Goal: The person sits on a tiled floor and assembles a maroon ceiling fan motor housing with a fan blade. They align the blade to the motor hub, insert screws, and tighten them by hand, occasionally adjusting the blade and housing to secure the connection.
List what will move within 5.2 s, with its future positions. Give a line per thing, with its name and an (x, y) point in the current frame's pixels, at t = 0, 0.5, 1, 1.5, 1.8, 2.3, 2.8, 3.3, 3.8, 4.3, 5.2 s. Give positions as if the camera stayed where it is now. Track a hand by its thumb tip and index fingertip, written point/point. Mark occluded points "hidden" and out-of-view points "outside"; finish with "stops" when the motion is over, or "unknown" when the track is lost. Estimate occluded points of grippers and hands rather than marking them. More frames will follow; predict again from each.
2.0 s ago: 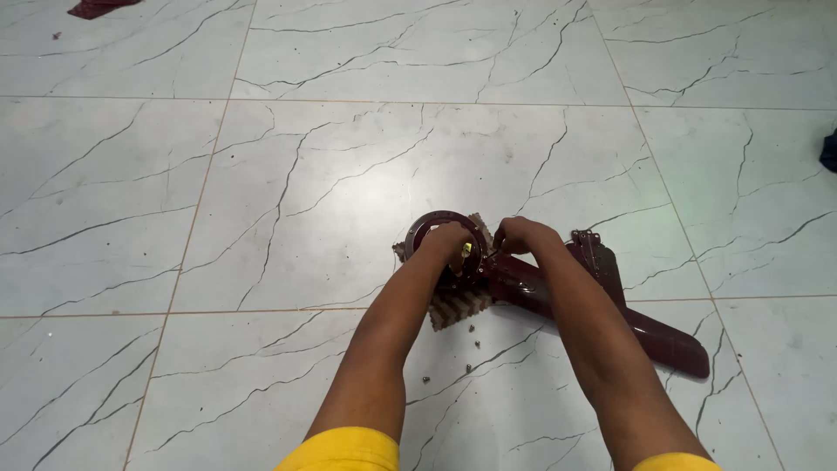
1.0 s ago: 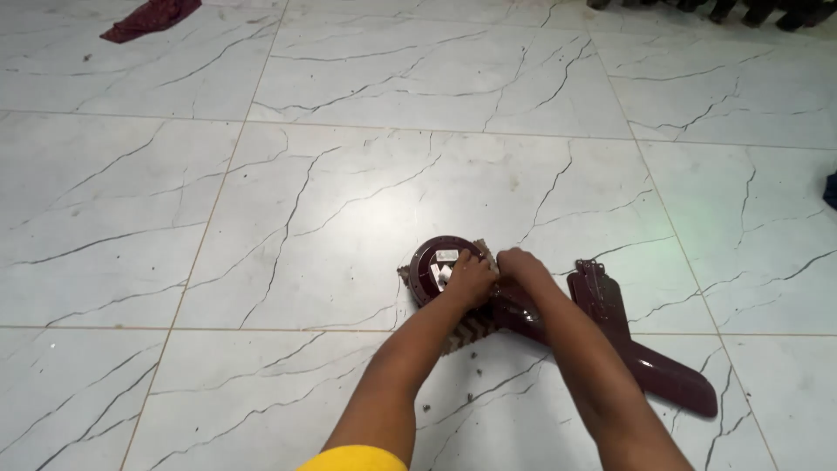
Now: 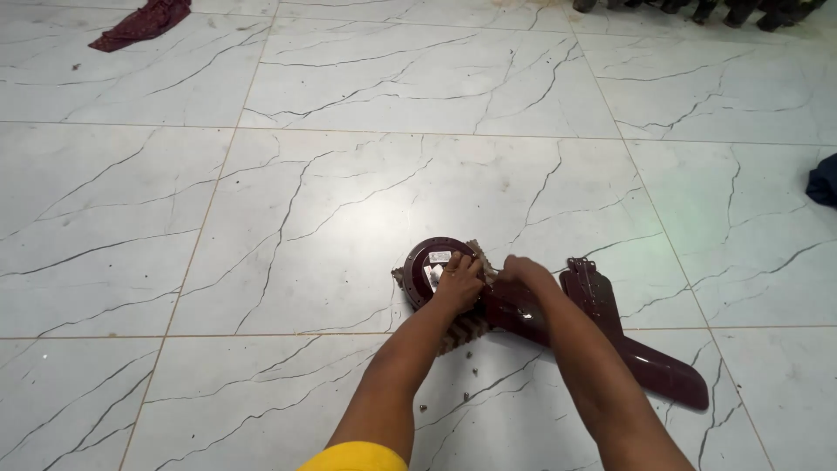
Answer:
left hand: (469, 293)/(470, 290) (468, 296)/(469, 290) (464, 298)/(477, 279) (462, 299)/(464, 290) (462, 299)/(466, 291) (465, 295)/(472, 285) (468, 290)/(468, 288) (472, 282)/(477, 274) (472, 283)/(477, 276) (467, 282)/(470, 280) (469, 283)/(469, 281)
right hand: (501, 278)/(508, 278) (498, 292)/(484, 285) (495, 293)/(493, 300) (498, 294)/(495, 289) (497, 290)/(493, 284) (496, 287)/(492, 283) (491, 283)/(488, 276) (489, 287)/(488, 281) (489, 290)/(488, 282) stops

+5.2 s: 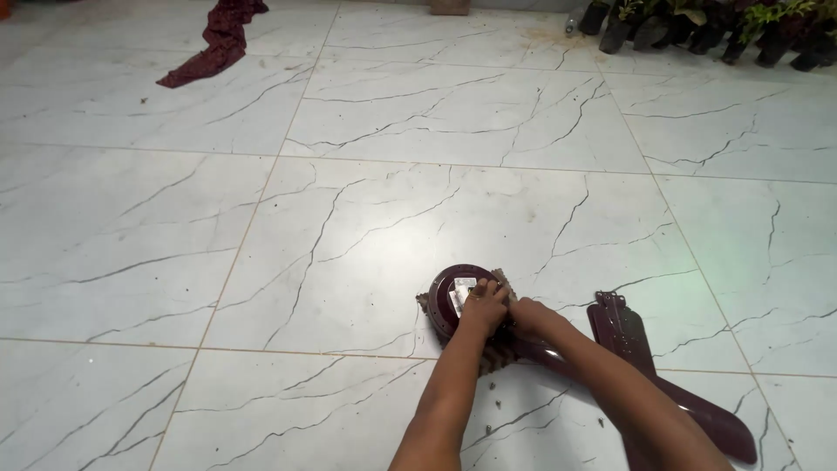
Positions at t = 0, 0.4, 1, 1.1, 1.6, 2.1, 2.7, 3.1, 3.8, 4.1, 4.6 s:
left hand: (494, 314)/(494, 312) (492, 318)/(493, 315) (505, 308)/(505, 287) (501, 311)/(500, 298) (503, 312)/(500, 308) (510, 315)/(502, 308) (504, 309)/(507, 307) (507, 313)/(505, 310) (510, 315)/(509, 302) (508, 309)/(508, 310) (509, 314)/(508, 312)
right hand: (513, 328)/(510, 317) (516, 320)/(511, 309) (513, 321)/(509, 301) (513, 318)/(510, 295) (517, 313)/(516, 303) (508, 301)/(510, 294) (515, 308)/(516, 302) (512, 316)/(514, 305) (514, 310)/(517, 298) (514, 305)/(519, 303) (519, 316)/(521, 307)

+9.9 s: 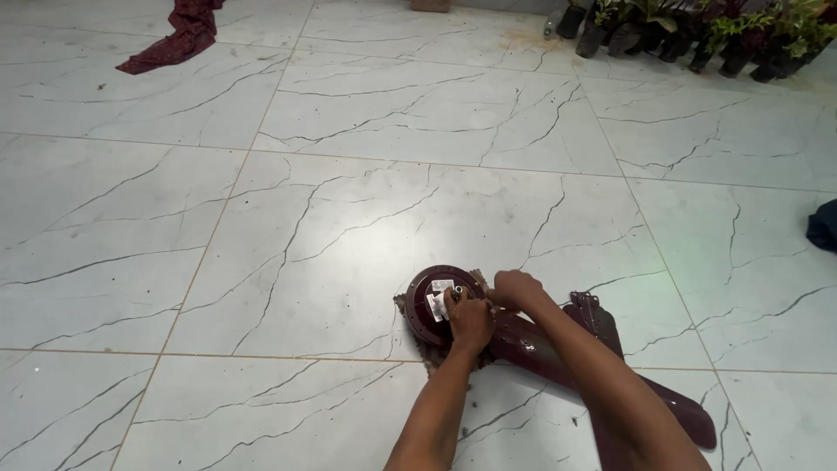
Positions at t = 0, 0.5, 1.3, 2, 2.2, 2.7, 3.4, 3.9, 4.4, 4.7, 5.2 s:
right hand: (493, 295)/(504, 299) (495, 302)/(498, 292) (498, 305)/(504, 298) (492, 299)/(498, 298) (493, 307)/(495, 298) (500, 307)/(501, 297) (501, 300)/(508, 299) (498, 301)/(500, 294) (496, 312)/(483, 277) (491, 296)/(499, 292) (496, 309)/(493, 297)

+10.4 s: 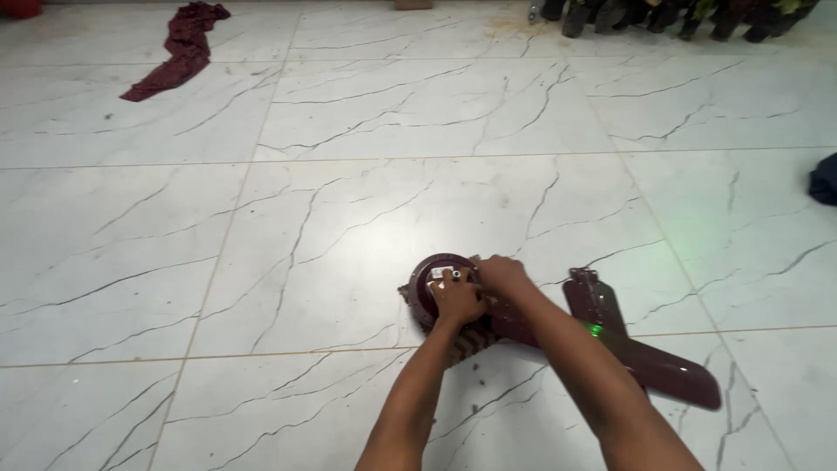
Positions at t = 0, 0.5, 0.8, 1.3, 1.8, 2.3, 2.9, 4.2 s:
right hand: (475, 287)/(475, 261) (484, 290)/(473, 262) (490, 289)/(487, 282) (489, 295)/(475, 257) (484, 281)/(493, 287) (488, 285)/(488, 274) stops

